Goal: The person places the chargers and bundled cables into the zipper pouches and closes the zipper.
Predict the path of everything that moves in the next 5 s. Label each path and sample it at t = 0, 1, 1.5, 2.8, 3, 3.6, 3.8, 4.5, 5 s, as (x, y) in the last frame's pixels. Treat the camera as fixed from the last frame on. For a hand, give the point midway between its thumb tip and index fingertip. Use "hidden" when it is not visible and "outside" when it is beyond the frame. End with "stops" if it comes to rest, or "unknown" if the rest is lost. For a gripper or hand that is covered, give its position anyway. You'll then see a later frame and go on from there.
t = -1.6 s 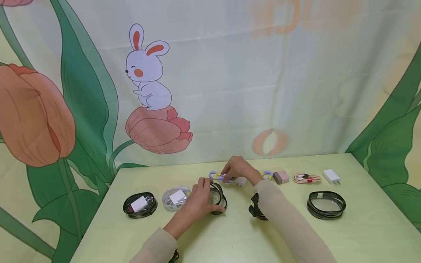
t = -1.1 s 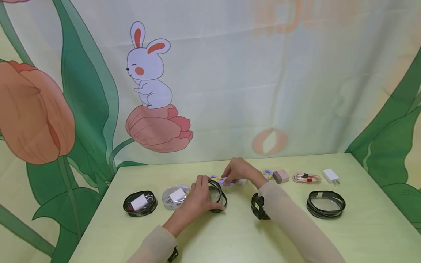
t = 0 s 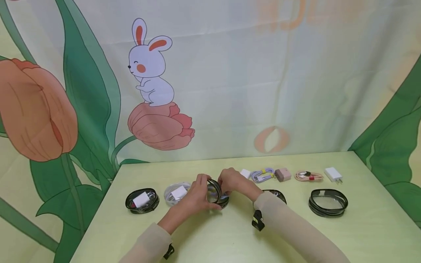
white charger: (245, 173) (245, 173) (245, 173) (240, 174) (239, 174) (237, 174) (234, 175) (226, 183) (217, 190)
right hand: (216, 186) (216, 184) (230, 171) (230, 171) (229, 171) (228, 170) (226, 171) (217, 178) (215, 179)

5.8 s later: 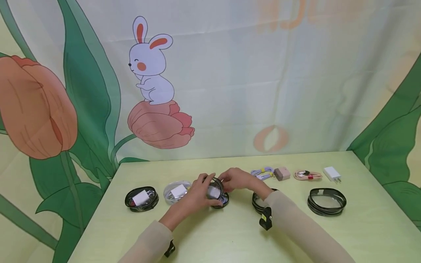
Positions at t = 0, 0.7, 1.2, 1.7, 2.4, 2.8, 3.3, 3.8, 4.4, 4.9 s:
left hand: (213, 181) (209, 182) (219, 188) (217, 179) (210, 183) (210, 189) (209, 188) (208, 186) (209, 185) (213, 185)
right hand: (213, 179) (218, 173) (219, 171) (221, 169) (222, 177) (219, 181) (219, 182) (221, 187) stops

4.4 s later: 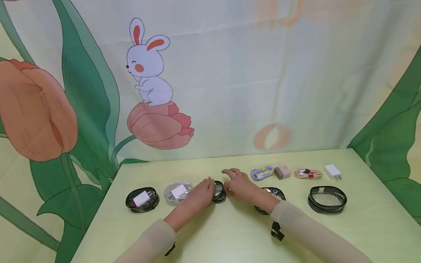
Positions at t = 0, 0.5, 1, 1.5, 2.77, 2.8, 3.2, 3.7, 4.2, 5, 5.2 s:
right hand: (221, 186) (221, 185) (223, 182) (221, 186) (220, 183) (219, 184) (219, 180) (220, 177) (223, 183) (215, 190) (214, 190)

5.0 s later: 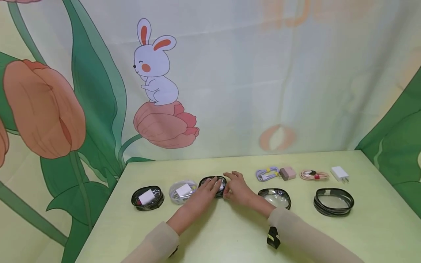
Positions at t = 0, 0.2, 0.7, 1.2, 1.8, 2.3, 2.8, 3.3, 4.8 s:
black zipper pouch with clear lid: (274, 200) (274, 200) (274, 200) (274, 200) (274, 200) (277, 201) (266, 201) (267, 200) (263, 198)
left hand: (210, 181) (210, 181) (211, 182) (221, 187) (246, 193) (257, 197) (258, 201) (261, 199) (257, 189)
right hand: (219, 189) (219, 189) (221, 187) (247, 173) (262, 173) (266, 174) (265, 173) (264, 174) (258, 167)

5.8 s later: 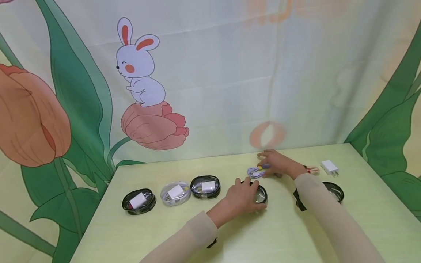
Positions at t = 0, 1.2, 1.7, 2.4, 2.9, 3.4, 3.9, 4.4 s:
black zipper pouch with clear lid: (254, 196) (254, 195) (254, 192) (254, 190) (254, 189) (248, 189) stops
bundled lavender cable with yellow tie: (259, 171) (258, 166) (259, 165) (260, 173) (266, 182) (252, 189) stops
left hand: (251, 189) (251, 186) (251, 183) (248, 181) (248, 181) (242, 181) stops
right hand: (250, 167) (250, 163) (251, 162) (251, 171) (249, 178) (245, 181) (249, 184) (254, 181)

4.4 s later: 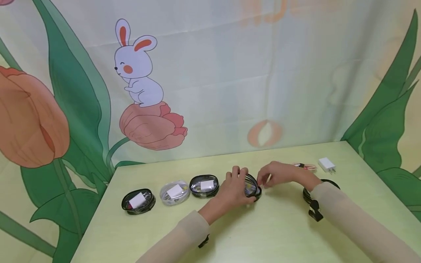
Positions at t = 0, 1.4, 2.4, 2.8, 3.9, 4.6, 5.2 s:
pink charger: hidden (274, 166) (269, 166) (267, 166) (250, 185) (250, 187) (252, 183)
right hand: (252, 179) (259, 163) (256, 163) (253, 162) (241, 174) (243, 176) (249, 167)

